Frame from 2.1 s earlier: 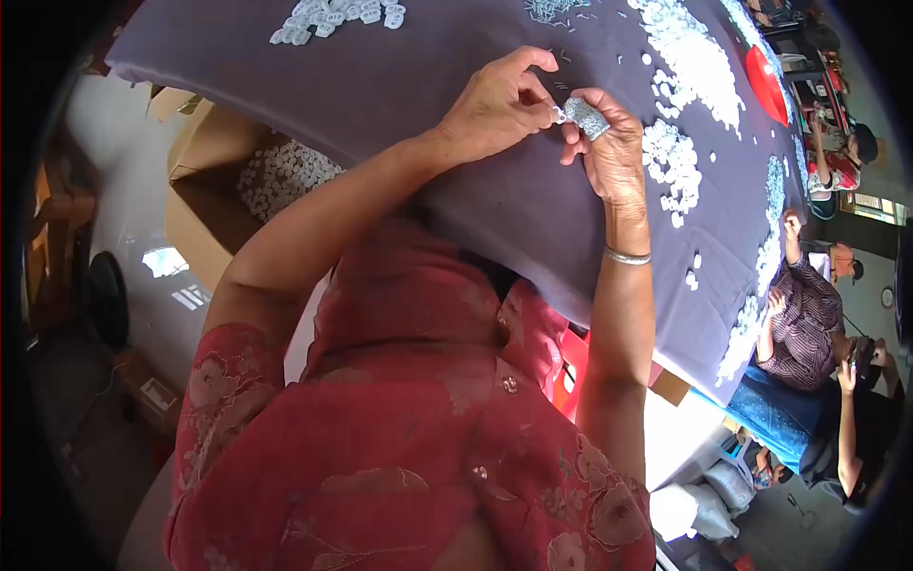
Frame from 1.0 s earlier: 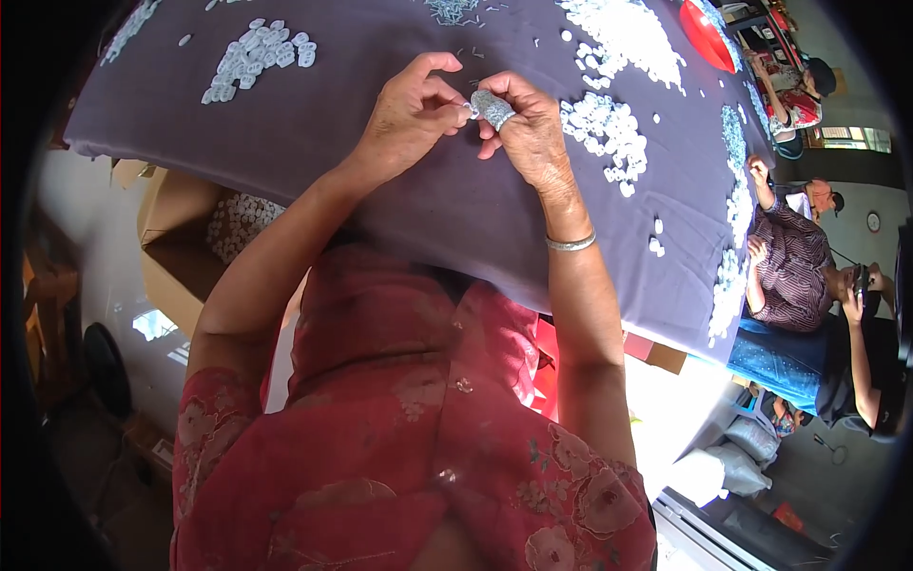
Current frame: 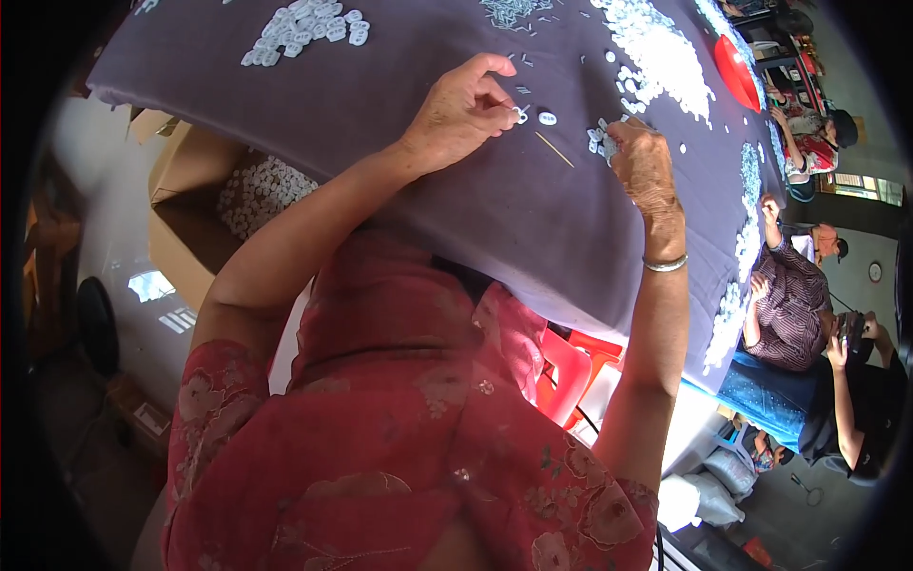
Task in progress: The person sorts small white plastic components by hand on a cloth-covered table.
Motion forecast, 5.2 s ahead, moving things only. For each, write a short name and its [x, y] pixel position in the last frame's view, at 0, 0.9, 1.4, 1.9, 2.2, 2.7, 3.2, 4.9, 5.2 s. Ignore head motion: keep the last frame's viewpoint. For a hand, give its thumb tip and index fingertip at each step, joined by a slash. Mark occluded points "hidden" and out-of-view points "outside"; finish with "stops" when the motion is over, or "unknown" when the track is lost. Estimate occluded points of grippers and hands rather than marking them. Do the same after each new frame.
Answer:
white oval plastic cap: hidden [541, 97] [534, 99] [522, 105] [521, 107] [525, 109] [523, 123] hidden hidden
left hand: [516, 115]/[515, 77] [517, 113]/[515, 79] [514, 113]/[514, 78] [515, 114]/[513, 79] [513, 113]/[508, 75] [516, 110]/[510, 80] [523, 113]/[525, 91] [429, 39]/[435, 24] [484, 90]/[493, 73]
right hand: [624, 145]/[611, 130] [552, 104]/[550, 88] [546, 108]/[543, 91] [536, 113]/[532, 96] [531, 113]/[526, 96] [512, 127]/[524, 104] [501, 125]/[519, 113] [620, 149]/[618, 135] [593, 133]/[598, 124]

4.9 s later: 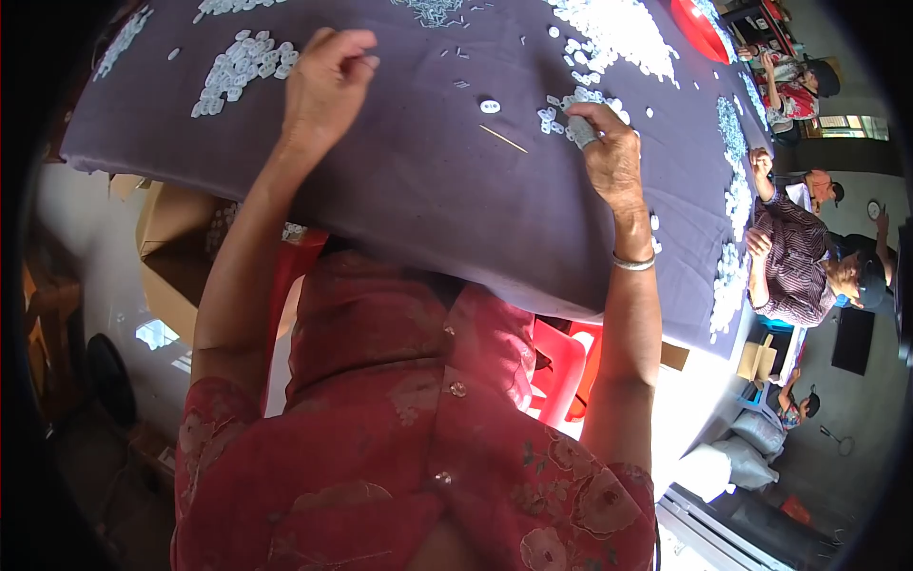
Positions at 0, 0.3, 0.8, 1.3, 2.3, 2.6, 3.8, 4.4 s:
small white plastic ring piece: hidden hidden [482, 104] [465, 106] [423, 76] [423, 76] [438, 88] [439, 88]
left hand: [361, 55]/[363, 38] [422, 94]/[427, 74] [471, 113]/[476, 88] [459, 104]/[464, 93] [420, 77]/[426, 69] [421, 75]/[427, 69] [437, 88]/[441, 70] [437, 88]/[439, 69]
right hand: [579, 124]/[574, 111] [550, 113]/[553, 103] [493, 106]/[493, 99] [480, 114]/[473, 104] [503, 77]/[487, 67] [477, 82]/[478, 80] [500, 70]/[495, 57] [489, 78]/[489, 74]

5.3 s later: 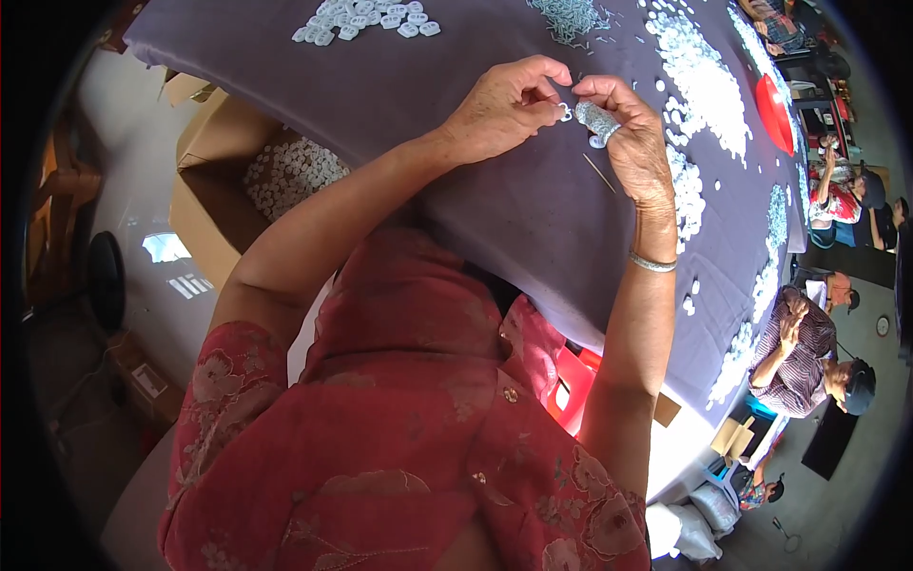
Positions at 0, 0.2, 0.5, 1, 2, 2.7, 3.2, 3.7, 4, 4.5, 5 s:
white oval two-hole plastic cap: [596, 141] [596, 141] [596, 141] [596, 141] [596, 141] [596, 141] [596, 141] [596, 141] [596, 141] [595, 141] [609, 113]
left hand: [561, 111]/[570, 84] [561, 112]/[571, 85] [560, 111]/[569, 82] [556, 104]/[555, 66] [558, 101]/[560, 72] [565, 109]/[567, 78] [560, 104]/[556, 72] [560, 99]/[556, 70] [560, 97]/[554, 69] [559, 96]/[551, 69] [567, 107]/[561, 79]
right hand: [582, 110]/[574, 92] [582, 112]/[574, 87] [583, 113]/[572, 86] [576, 101]/[564, 81] [626, 107]/[619, 98] [599, 115]/[575, 87] [590, 113]/[569, 97] [581, 107]/[567, 89] [629, 102]/[619, 87] [609, 145]/[603, 133] [607, 123]/[611, 109]

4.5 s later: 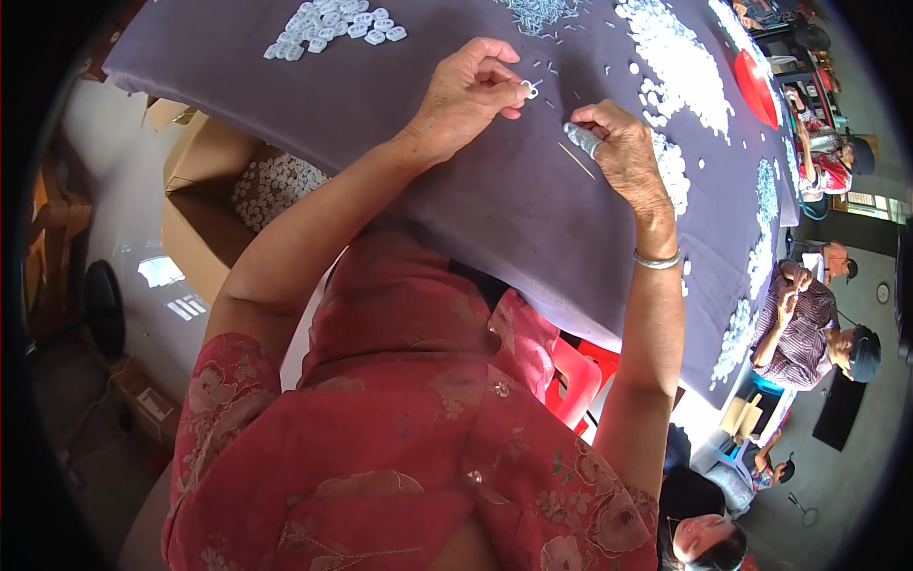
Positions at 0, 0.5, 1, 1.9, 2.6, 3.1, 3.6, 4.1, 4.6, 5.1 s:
small white plastic ring piece: [529, 90] [541, 100] [541, 102] hidden [537, 103] [537, 104] [539, 112] hidden hidden hidden
white oval two-hole plastic cap: [569, 128] [579, 99] [558, 87] [551, 91] [541, 95] [540, 98] [544, 109] [535, 115] hidden hidden
right hand: [585, 132]/[577, 120] [580, 109]/[583, 96] [581, 88]/[571, 77] [568, 92]/[564, 81] [554, 100]/[551, 85] [532, 116]/[540, 99] [527, 118]/[547, 109] [516, 119]/[538, 104] [516, 130]/[539, 124] [515, 132]/[536, 128]

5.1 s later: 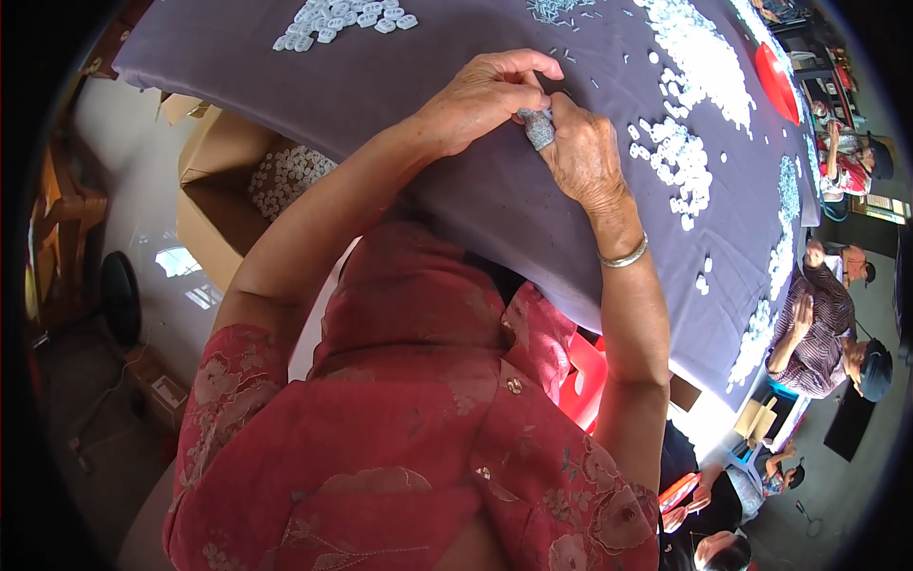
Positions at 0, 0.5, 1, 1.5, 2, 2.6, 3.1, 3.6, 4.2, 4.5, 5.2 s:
small white plastic ring piece: hidden hidden hidden hidden hidden hidden hidden hidden hidden [613, 137] [547, 89]
left hand: [546, 100]/[564, 81] [545, 95]/[559, 75] [540, 95]/[556, 75] [542, 100]/[558, 81] [547, 79]/[544, 65] outside [510, 58]/[517, 54] [521, 84]/[524, 82] [530, 93]/[535, 90] [574, 124]/[578, 99] [544, 92]/[554, 83]
right hand: [533, 121]/[554, 117] [535, 116]/[556, 116] [533, 113]/[549, 106] [531, 111]/[549, 105] [587, 121]/[615, 136] [713, 182]/[710, 164] [669, 182]/[663, 161] [666, 163]/[663, 144] [638, 166]/[642, 156] [616, 143]/[621, 136] [607, 97]/[601, 83]

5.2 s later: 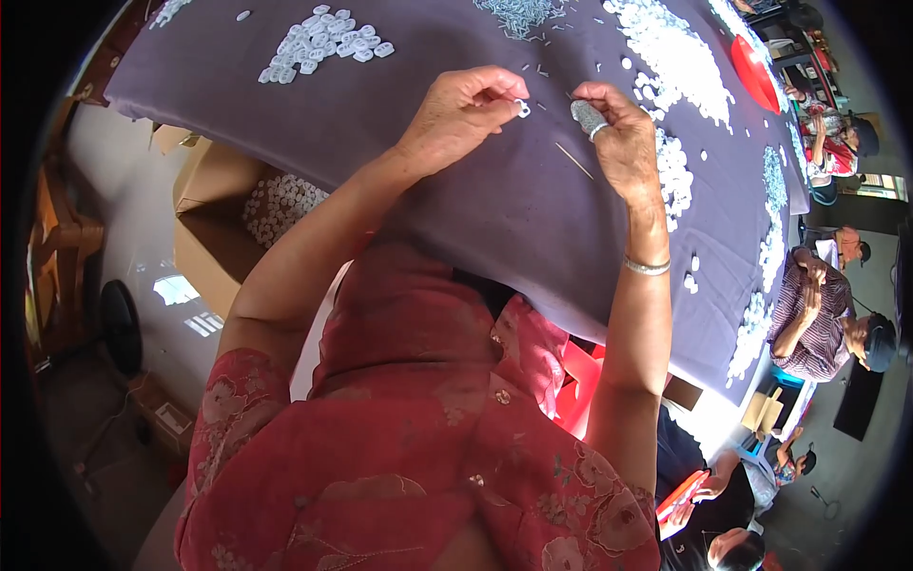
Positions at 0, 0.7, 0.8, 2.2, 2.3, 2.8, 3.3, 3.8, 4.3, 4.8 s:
small white plastic ring piece: [522, 107] [531, 109] [533, 108] [524, 105] [523, 104] [517, 100] [533, 113] [537, 118] [554, 131] [548, 129]
white oval plastic cap: hidden hidden hidden hidden hidden hidden hidden hidden [595, 128] [566, 118]
left hand: [520, 110]/[529, 100] [534, 109]/[527, 76] [531, 107]/[520, 69] [525, 104]/[513, 68] [522, 103]/[510, 68] [512, 97]/[505, 68] [526, 110]/[528, 90] [533, 116]/[532, 97] [549, 129]/[548, 105] [543, 127]/[543, 102]
right hand: [583, 109]/[576, 96] [556, 94]/[549, 88] [560, 91]/[551, 84] [542, 98]/[537, 86] [541, 96]/[535, 87] [548, 96]/[540, 86] [639, 157]/[633, 142] [637, 144]/[636, 131] [611, 131]/[604, 116] [588, 114]/[576, 106]

